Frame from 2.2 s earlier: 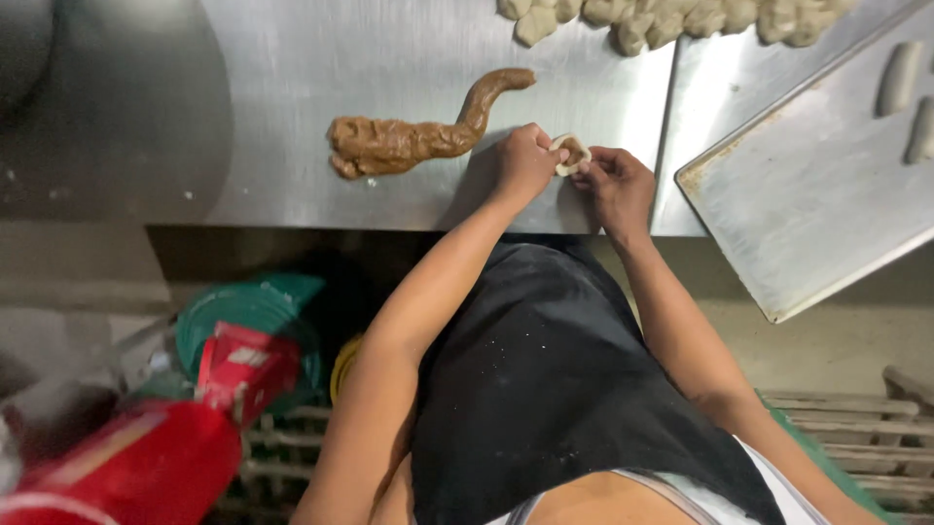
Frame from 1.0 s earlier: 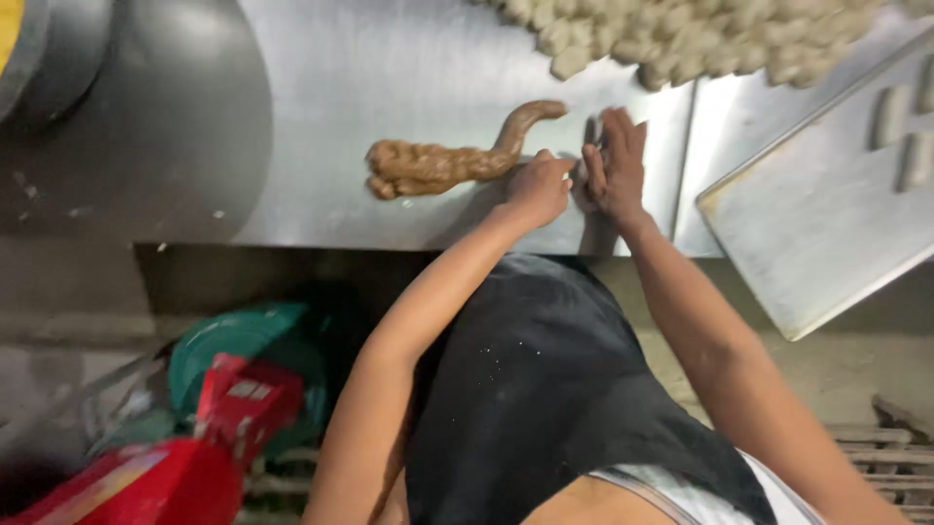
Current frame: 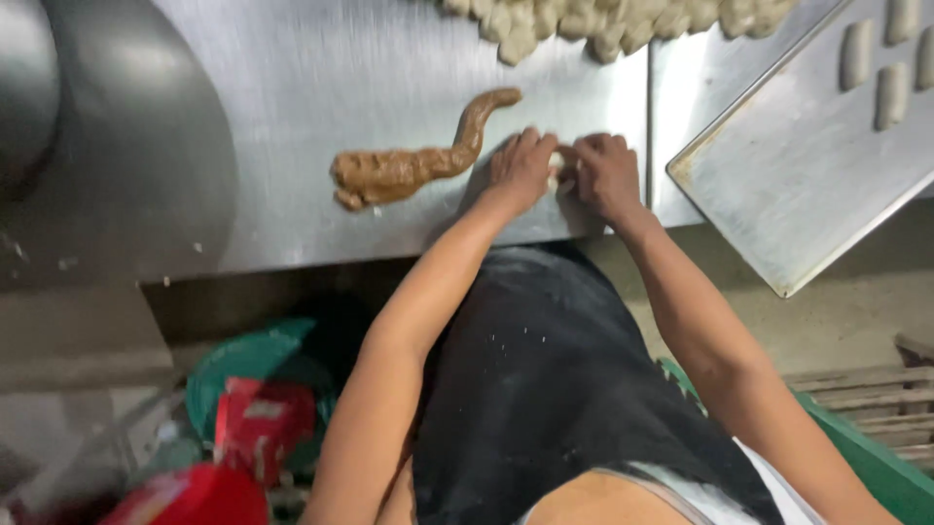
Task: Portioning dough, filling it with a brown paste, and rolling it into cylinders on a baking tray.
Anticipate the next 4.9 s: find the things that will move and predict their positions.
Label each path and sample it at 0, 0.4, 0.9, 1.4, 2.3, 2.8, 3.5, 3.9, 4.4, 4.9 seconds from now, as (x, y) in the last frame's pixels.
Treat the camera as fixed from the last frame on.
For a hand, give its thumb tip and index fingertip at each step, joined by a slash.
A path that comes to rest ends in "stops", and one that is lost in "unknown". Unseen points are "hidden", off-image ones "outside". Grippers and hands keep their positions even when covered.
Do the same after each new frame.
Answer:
white dough piece: (562, 163) (571, 182) (570, 206) (555, 176) (898, 153) outside stops
white dough piece: hidden hidden hidden hidden hidden hidden (574, 122) (450, 184) (345, 243) (391, 228)
log of brown paste: (419, 165) (419, 165) (419, 165) (419, 165) (419, 165) (419, 165) (419, 165) (476, 167) (452, 161) (451, 172)
left hand: (550, 174)/(553, 153) (562, 187)/(562, 171) (508, 210)/(493, 196) (444, 219)/(433, 212) (550, 171)/(541, 167) (548, 161)/(537, 160) (530, 146)/(523, 126) (466, 190)/(451, 174) (345, 243)/(332, 233) (393, 225)/(383, 211)
right hand: (587, 171)/(570, 152) (584, 196)/(576, 171) (556, 238)/(572, 193) (531, 199)/(558, 149) (884, 161)/(900, 154) (802, 60)/(835, 24) (597, 110)/(586, 89) (484, 118)/(472, 62) (494, 114)/(519, 45) (577, 182)/(565, 161)

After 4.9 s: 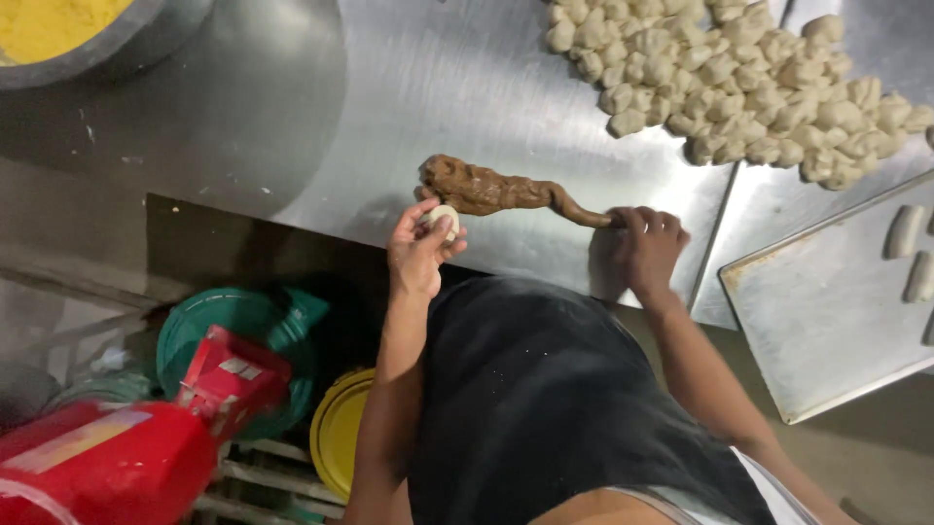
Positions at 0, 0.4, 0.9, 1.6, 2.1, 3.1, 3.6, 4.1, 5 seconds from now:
white dough piece: (442, 222) (478, 200) (482, 221) (633, 176) (668, 226) (667, 226) (657, 233) (652, 234) (639, 244)
log of brown paste: (505, 191) (507, 171) (503, 191) stops
left hand: (447, 219)/(438, 204) (474, 199)/(468, 180) (481, 221)/(478, 208) (627, 188)/(636, 164) (658, 228)/(663, 215) (647, 231)/(662, 206) (650, 230)/(644, 217) (638, 232)/(640, 227) (579, 235)/(579, 226)
right hand: (621, 234)/(615, 213) (640, 183)/(643, 163) (655, 217)/(640, 198) (646, 195)/(656, 172) (674, 227)/(679, 220) (679, 239)/(683, 208) (675, 239)/(673, 231) (665, 245)/(674, 234) (623, 189)/(668, 154)

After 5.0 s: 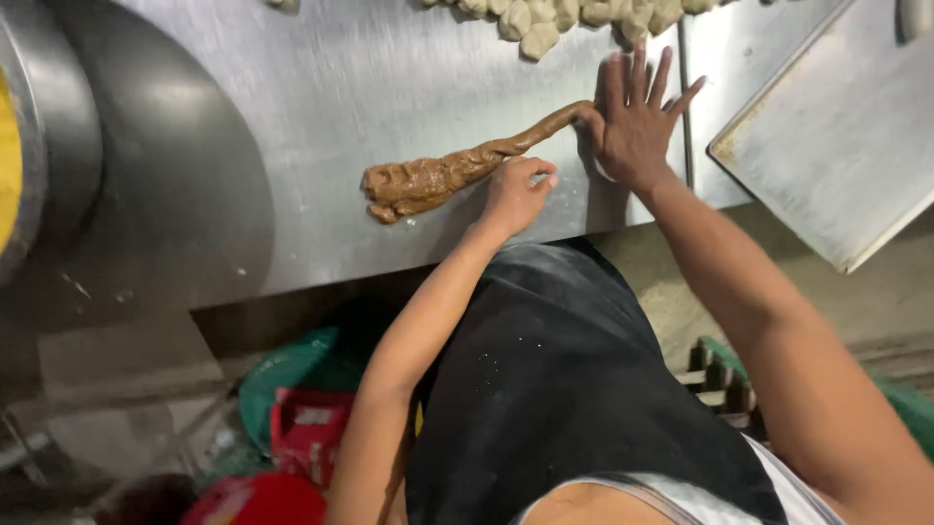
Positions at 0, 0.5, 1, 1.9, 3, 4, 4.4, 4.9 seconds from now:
white dough piece: (620, 164) (614, 173) (622, 165) (605, 180) (743, 135) (920, 43) (885, 46) (885, 46)
white dough piece: hidden hidden hidden hidden hidden hidden (655, 31) (444, 239)
left hand: (555, 180)/(552, 170) (616, 158)/(614, 151) (613, 172)/(613, 156) (488, 211)/(474, 192) (455, 188)/(451, 184) (639, 75)/(635, 60) (655, 45)/(639, 40) (434, 242)/(426, 233)
right hand: (580, 114)/(614, 57) (627, 159)/(626, 144) (638, 167)/(634, 150) (608, 210)/(605, 179) (766, 129)/(736, 119) (884, 93)/(912, 65) (830, 108)/(848, 85) (577, 111)/(571, 92)

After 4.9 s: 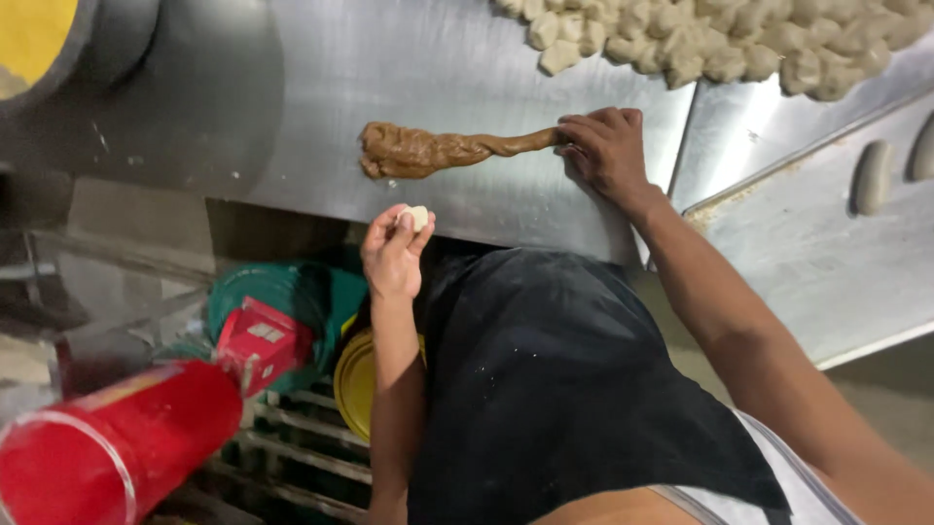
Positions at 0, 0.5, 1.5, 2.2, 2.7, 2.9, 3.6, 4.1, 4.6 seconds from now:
white dough piece: (416, 219) (392, 171) (478, 148) (540, 169) (596, 182) (584, 180) (577, 187) (577, 177) (606, 171)
log of brown paste: (454, 149) (416, 149) (442, 165) (459, 153) stops
left hand: (405, 217)/(403, 209) (386, 173)/(388, 157) (474, 154)/(482, 132) (536, 170)/(545, 148) (594, 178)/(595, 166) (581, 182)/(569, 182) (506, 177)/(511, 162) (563, 184)/(568, 173) (601, 164)/(599, 142)
right hand: (568, 146)/(564, 126) (606, 136)/(614, 113) (584, 168)/(573, 141) (573, 187)/(588, 146) (604, 198)/(613, 188) (596, 192)/(599, 181) (568, 121)/(615, 72) (586, 136)/(610, 106) (629, 171)/(629, 144)

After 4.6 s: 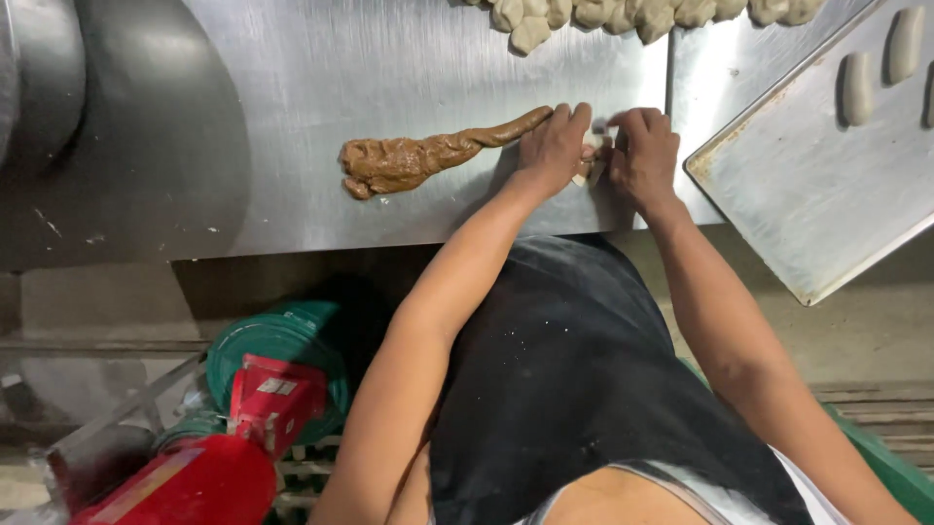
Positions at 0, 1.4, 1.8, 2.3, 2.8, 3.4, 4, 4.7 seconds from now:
white dough piece: (594, 156) (565, 189) (626, 182) (711, 172) outside (920, 135) stops
white dough piece: hidden hidden hidden hidden (600, 48) (611, 53) (558, 122) (422, 196)
left hand: (587, 150)/(580, 128) (475, 185)/(461, 166) (399, 212)/(389, 201) (487, 194)/(479, 184) (563, 189)/(552, 183) (612, 69)/(608, 48) (554, 136)/(548, 106) (418, 197)/(420, 184)
right hand: (617, 151)/(612, 125) (542, 224)/(575, 176) (562, 89)/(627, 32) (722, 176)/(719, 161) (933, 179)/outside outside (660, 132)/(666, 115) (630, 112)/(632, 101)

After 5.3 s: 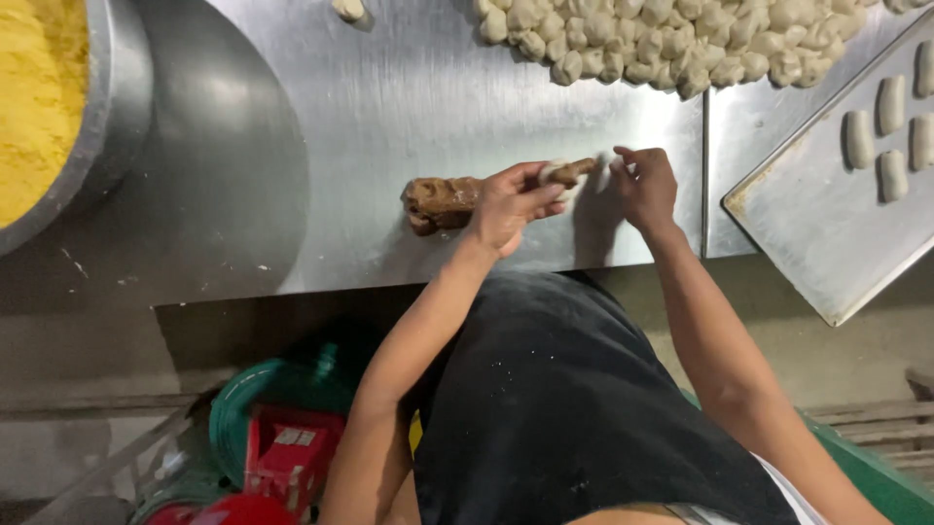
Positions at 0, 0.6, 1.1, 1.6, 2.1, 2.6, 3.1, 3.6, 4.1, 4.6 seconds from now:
white dough piece: (558, 178) (507, 177) (623, 184) (618, 186) (626, 183) (615, 194) (604, 200) (617, 190) (620, 193) (609, 218)
left hand: (558, 189)/(562, 167) (500, 182)/(502, 162) (612, 185)/(614, 170) (611, 192)/(594, 191) (574, 199)/(587, 180) (538, 197)/(537, 190) (605, 174)/(607, 175) (607, 198)/(602, 189) (606, 190)/(609, 174) (588, 224)/(580, 203)
right hand: (620, 157)/(618, 149) (610, 164)/(616, 156) (624, 186)/(629, 175) (639, 190)/(641, 182) (631, 138)/(643, 128) (594, 148)/(621, 106) (626, 185)/(619, 169) (617, 193)/(620, 178) (628, 202)/(620, 179) (601, 242)/(612, 208)

